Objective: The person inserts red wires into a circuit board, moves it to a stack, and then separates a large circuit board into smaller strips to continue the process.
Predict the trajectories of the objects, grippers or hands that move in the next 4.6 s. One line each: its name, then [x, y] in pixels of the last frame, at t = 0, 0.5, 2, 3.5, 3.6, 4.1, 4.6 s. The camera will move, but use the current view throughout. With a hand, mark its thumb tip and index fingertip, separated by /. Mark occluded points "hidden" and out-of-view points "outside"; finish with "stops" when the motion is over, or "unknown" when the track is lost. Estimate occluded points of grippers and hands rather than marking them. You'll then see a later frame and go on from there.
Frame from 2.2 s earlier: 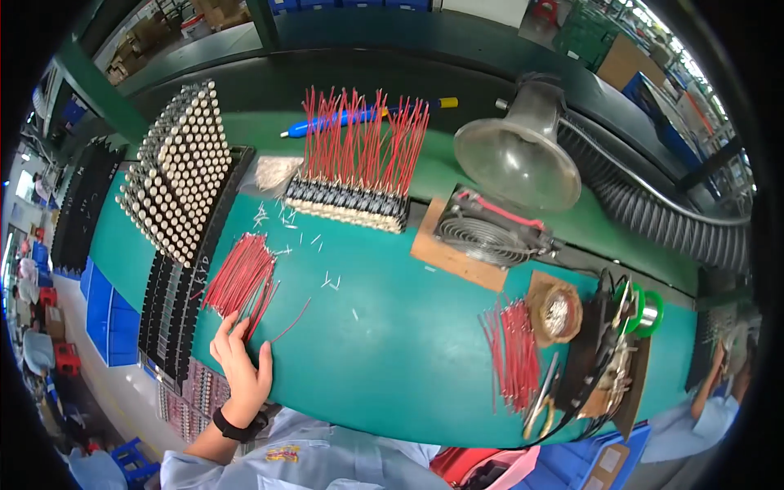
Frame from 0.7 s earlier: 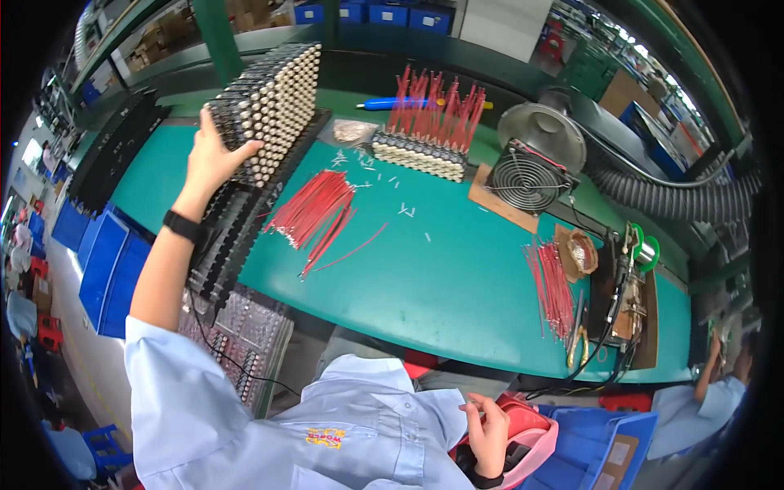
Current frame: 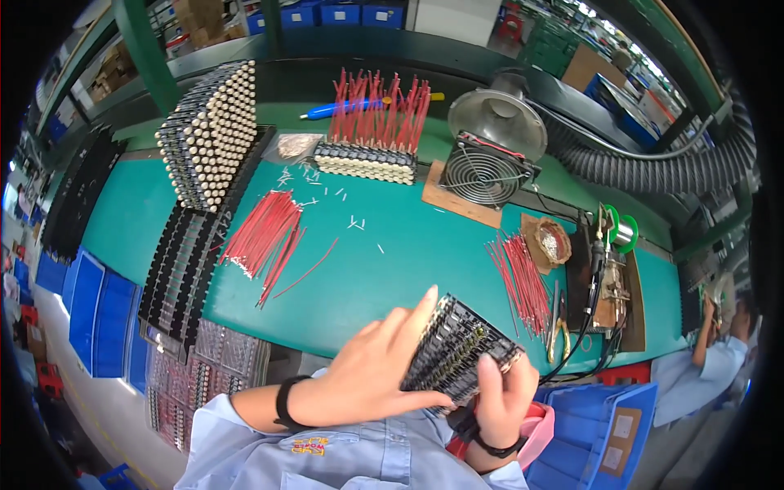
black circuit board strip: [439, 343] [391, 384] [398, 389] [392, 291] [409, 274] [429, 274] [429, 274]
black circuit board strip: [480, 361] [434, 386] [436, 385] [495, 355] [496, 356] [456, 334] [444, 333]
left hand: [445, 386]/[421, 286] [411, 341]/[412, 344] [418, 356]/[428, 348] [370, 290]/[384, 293] [388, 274]/[403, 277] [391, 295]/[398, 279] [359, 272]/[349, 219]
right hand: [464, 366]/[475, 343] [436, 350]/[432, 349] [449, 351]/[437, 345] [515, 370]/[507, 358] [515, 373]/[508, 359] [475, 377]/[460, 343] [452, 395]/[438, 370]

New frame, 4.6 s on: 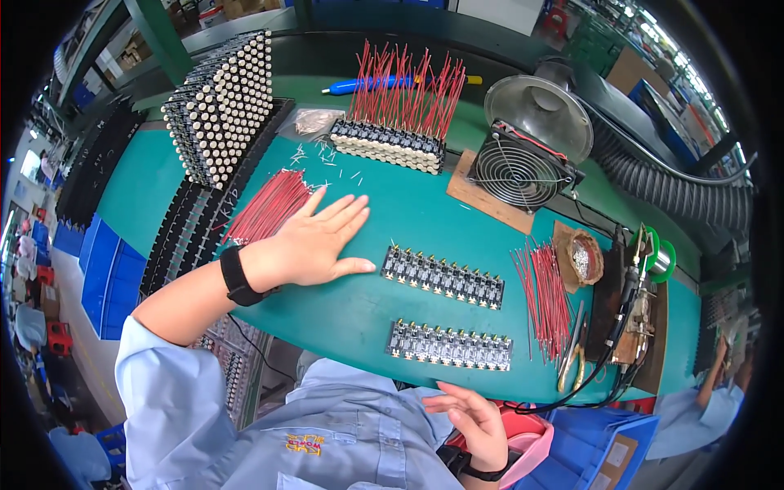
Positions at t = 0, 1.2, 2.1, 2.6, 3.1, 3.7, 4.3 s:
bundle of red wires: [268, 205] [268, 205] [268, 205] [268, 205] [284, 204] [273, 210] [256, 225]
small clear plastic bag of scraps: [314, 122] [314, 122] [314, 122] [314, 124] [301, 143] stops
left hand: [367, 267]/[362, 207] [350, 205]/[326, 162] [316, 166]/[300, 139] [290, 161]/[295, 142] [295, 227]/[273, 177] [281, 230]/[271, 191] [242, 253]/[245, 221]
right hand: [448, 413]/[439, 383] [474, 400]/[459, 385] [475, 402]/[462, 381] [475, 400]/[464, 379] unknown

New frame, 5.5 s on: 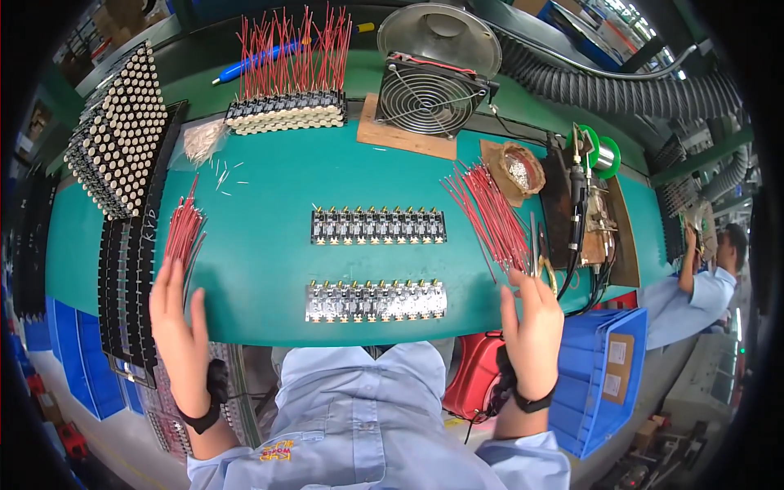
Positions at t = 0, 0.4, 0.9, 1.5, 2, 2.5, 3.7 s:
single red wire: hidden hidden hidden [226, 257] hidden hidden [292, 247]
left hand: [198, 298]/[182, 266] [179, 288]/[170, 266] [172, 284]/[171, 279] [256, 305]/[254, 299] [332, 289]/[323, 288] [321, 289]/[317, 292] [329, 305]/[325, 304]
right hand: [506, 294]/[512, 271] [509, 275]/[505, 261] [507, 279]/[508, 275] [477, 284]/[479, 286] [494, 262]/[488, 265] [505, 236]/[499, 239] [421, 298]/[429, 288]

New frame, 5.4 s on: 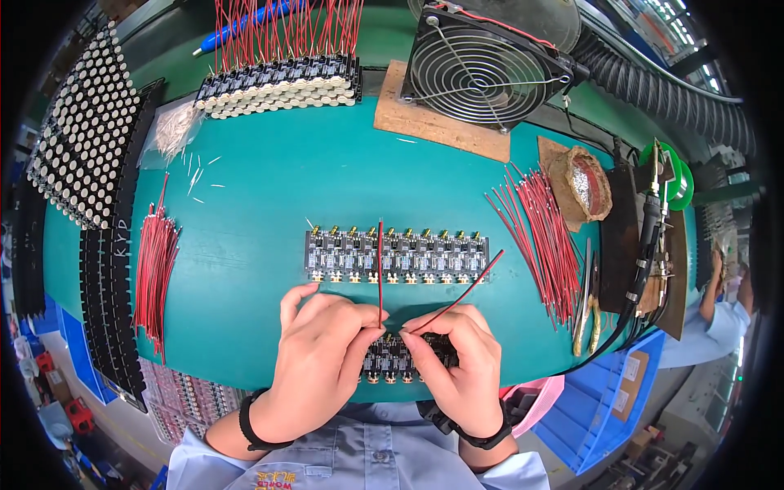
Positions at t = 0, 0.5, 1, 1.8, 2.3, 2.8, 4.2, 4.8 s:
black circuit board strip: [394, 359] [393, 358] [394, 358] [391, 360] [371, 357] [365, 356] [367, 356] [379, 358]
single red wire: [380, 272] [402, 300] [404, 300] [403, 284] [392, 268] stops
single red wire: [462, 295] [461, 302] [461, 301] [457, 303] [432, 286] [430, 281] [422, 304] [463, 305]
left hand: [372, 330]/[373, 327] [373, 331]/[377, 328] [376, 333]/[380, 328] [377, 335]/[382, 323] [322, 350]/[315, 329] [312, 354]/[303, 334] unknown
right hand: [406, 340]/[416, 328] [405, 338]/[414, 329] [408, 336]/[415, 327] [411, 334]/[418, 325] [412, 331]/[416, 322] [409, 330]/[414, 320] [408, 330]/[412, 322] [431, 336]/[438, 320]

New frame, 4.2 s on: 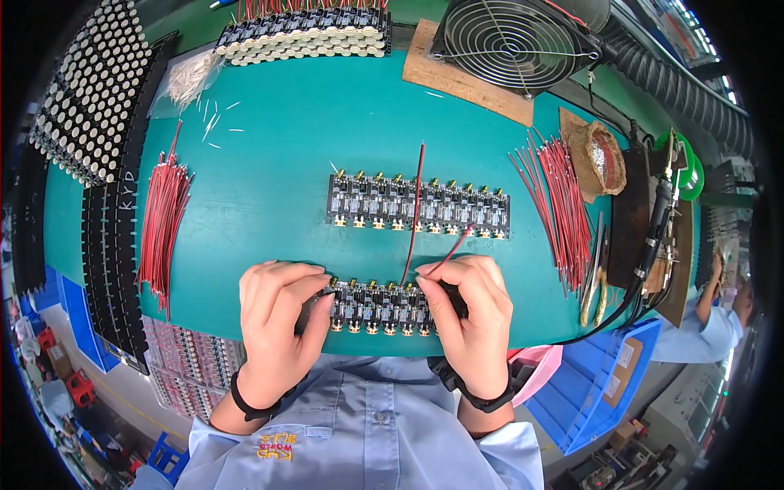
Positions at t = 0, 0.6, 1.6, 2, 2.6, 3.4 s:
black circuit board strip: [385, 307] [394, 313] [412, 314] stops
single red wire: [451, 251] [495, 248] [469, 231] stops
single red wire: hidden hidden hidden hidden [268, 278] [316, 240]
single red wire: hidden hidden [573, 277] [617, 268] [565, 347] [537, 306]
right hand: [425, 284]/[431, 275] [447, 291]/[456, 274] [567, 299]/[571, 299] [560, 305]/[561, 300] [514, 318]/[518, 312] [498, 306]/[504, 303]

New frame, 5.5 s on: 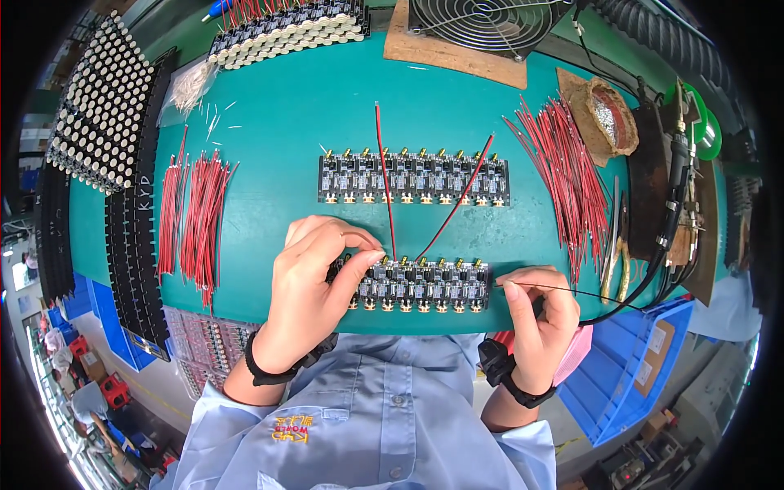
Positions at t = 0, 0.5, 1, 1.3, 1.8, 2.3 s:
single red wire: [374, 252] [371, 259] [382, 278] [385, 280] [392, 280] [394, 186]
single red wire: hidden [565, 289] [565, 288] [566, 288] [566, 284] [510, 229]

